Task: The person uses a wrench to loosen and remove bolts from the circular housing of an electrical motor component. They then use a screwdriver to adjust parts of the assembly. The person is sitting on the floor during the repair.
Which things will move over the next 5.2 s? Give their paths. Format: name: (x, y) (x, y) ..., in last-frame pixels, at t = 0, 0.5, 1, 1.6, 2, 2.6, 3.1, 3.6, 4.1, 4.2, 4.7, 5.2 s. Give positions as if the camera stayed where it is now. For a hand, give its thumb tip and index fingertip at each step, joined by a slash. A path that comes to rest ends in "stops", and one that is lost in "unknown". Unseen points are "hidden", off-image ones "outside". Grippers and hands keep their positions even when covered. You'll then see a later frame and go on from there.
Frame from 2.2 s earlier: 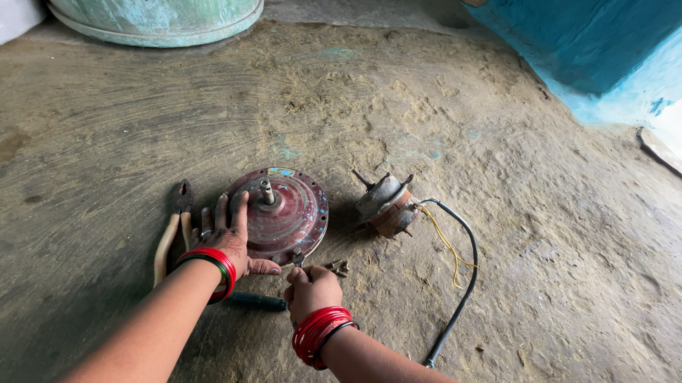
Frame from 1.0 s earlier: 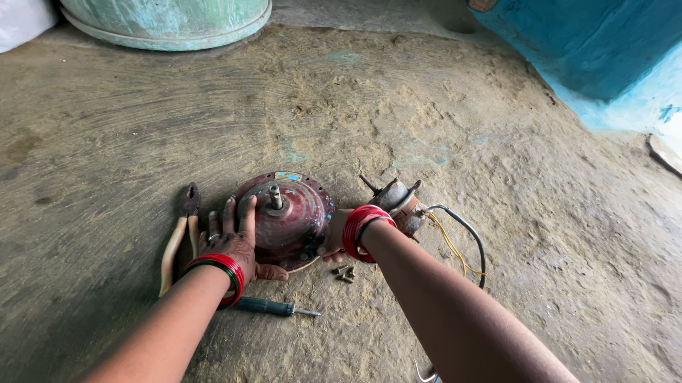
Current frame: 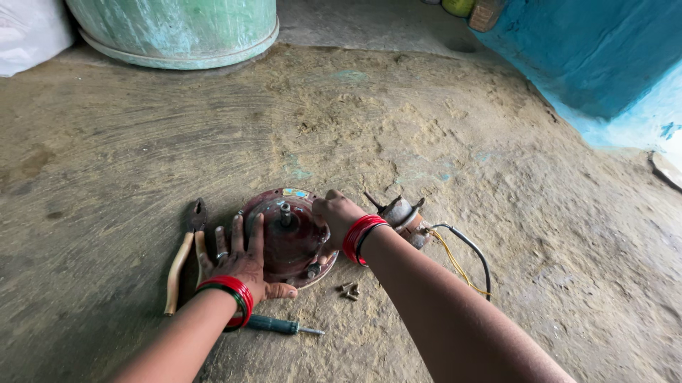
metal wrench: (323, 252) (321, 245) (320, 238) (318, 247) (318, 256) (318, 270) (317, 285) (323, 302) (317, 309) (316, 315) (326, 291) (314, 296)
left hand: (300, 296)/(258, 213) (318, 261)/(306, 254) (316, 250)/(313, 248) (309, 264)/(291, 237) (286, 292)/(251, 223) (261, 266)/(253, 217) (272, 283)/(241, 223) (262, 277)/(240, 230) (264, 280)/(239, 227) stops
right hand: (323, 264)/(320, 224) (316, 239)/(299, 217) (329, 201)/(317, 176) (318, 218)/(327, 213) (286, 231)/(292, 215) (259, 281)/(256, 264) (345, 312)/(324, 295) (338, 307)/(332, 296) (333, 316)/(340, 299) (333, 316)/(339, 305) (334, 301)/(326, 310) (312, 305)/(308, 314)

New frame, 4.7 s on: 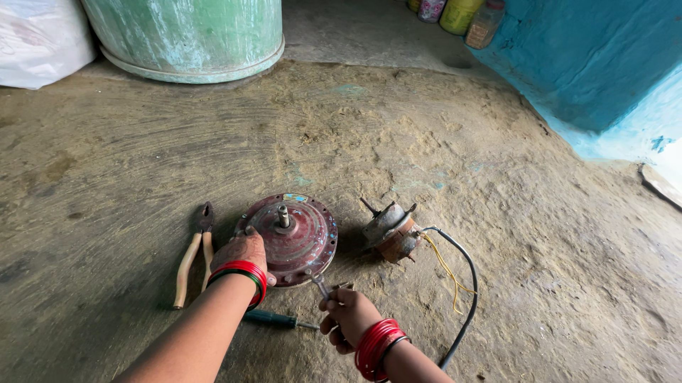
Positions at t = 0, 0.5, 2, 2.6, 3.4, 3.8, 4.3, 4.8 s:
metal wrench: (324, 292) (312, 296) (323, 266) (326, 259) (331, 263) (327, 269) (316, 277) (310, 289)
left hand: (265, 278)/(245, 232) (266, 278)/(244, 228) (276, 289)/(244, 221) (277, 288)/(245, 219) (278, 288)/(246, 220) (274, 286)/(245, 219) (269, 288)/(245, 219) (274, 284)/(244, 222)
right hand: (331, 301)/(323, 310) (310, 304)/(306, 312) (329, 268)/(333, 272) (331, 234)/(340, 232) (343, 257)/(346, 251) (335, 271)/(347, 262) (321, 274)/(332, 279) (312, 295)/(315, 313)

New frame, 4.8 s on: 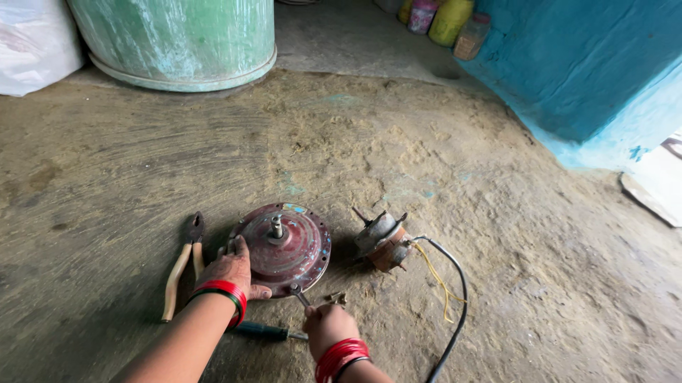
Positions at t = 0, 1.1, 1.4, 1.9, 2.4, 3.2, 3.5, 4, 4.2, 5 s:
metal wrench: (305, 301) (313, 300) (324, 289) (331, 288) (330, 279) (319, 268) (317, 266) (324, 272) (319, 270) (330, 309)
left hand: (268, 296)/(237, 233) (290, 309)/(259, 221) (293, 307)/(259, 222) (301, 303)/(262, 219) (289, 308)/(266, 219) (285, 308)/(263, 219) (285, 306)/(261, 218) stops
right hand: (306, 307)/(309, 325) (321, 307)/(319, 320) (337, 285)/(348, 298) (365, 262)/(353, 270) (357, 252)/(356, 257) (330, 244)/(338, 235) (327, 240)/(331, 232) (339, 250)/(344, 252) (330, 270)/(331, 242) (339, 319)/(346, 334)

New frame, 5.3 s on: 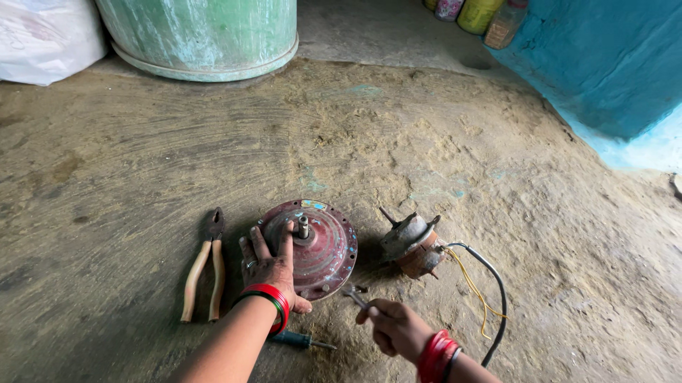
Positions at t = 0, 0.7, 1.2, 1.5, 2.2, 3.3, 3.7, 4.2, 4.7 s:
metal wrench: (361, 303) (344, 309) (348, 293) (340, 276) (351, 314) (343, 309) (343, 307) (340, 282) (339, 279)
right hand: (373, 310)/(363, 325) (352, 312)/(349, 331) (355, 300)/(357, 306) (346, 268)/(355, 260) (368, 327)/(371, 334) (350, 316)/(346, 324) (355, 320)/(348, 319) (351, 280)/(351, 283) (347, 280)/(359, 262)

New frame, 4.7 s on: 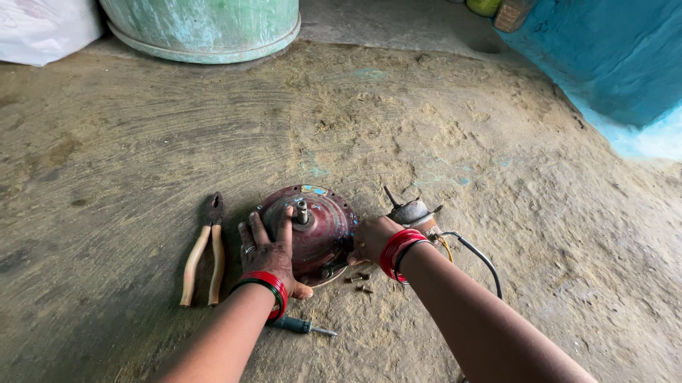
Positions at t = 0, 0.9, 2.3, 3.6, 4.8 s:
metal wrench: (341, 265) (339, 296) (339, 293) (346, 281) (351, 263)
right hand: (349, 266)/(361, 248) (342, 303)/(339, 308) (344, 297)/(340, 309) (350, 291)/(359, 285) (380, 252)/(376, 253)

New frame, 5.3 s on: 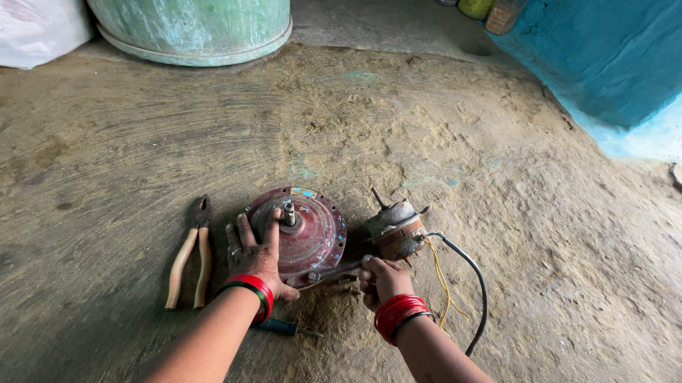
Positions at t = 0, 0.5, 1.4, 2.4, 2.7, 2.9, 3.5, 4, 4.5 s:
metal wrench: (340, 270) (313, 303) (341, 285) (320, 303) (333, 292) (319, 300) (320, 306) (330, 303) (330, 298)
right hand: (369, 258)/(366, 263) (307, 334)/(298, 347) (359, 291)/(364, 297) (323, 323)/(322, 333) (357, 296)/(355, 311) (324, 330)/(322, 332) (338, 316)/(329, 336) (346, 313)/(336, 330) (345, 304)/(337, 322)

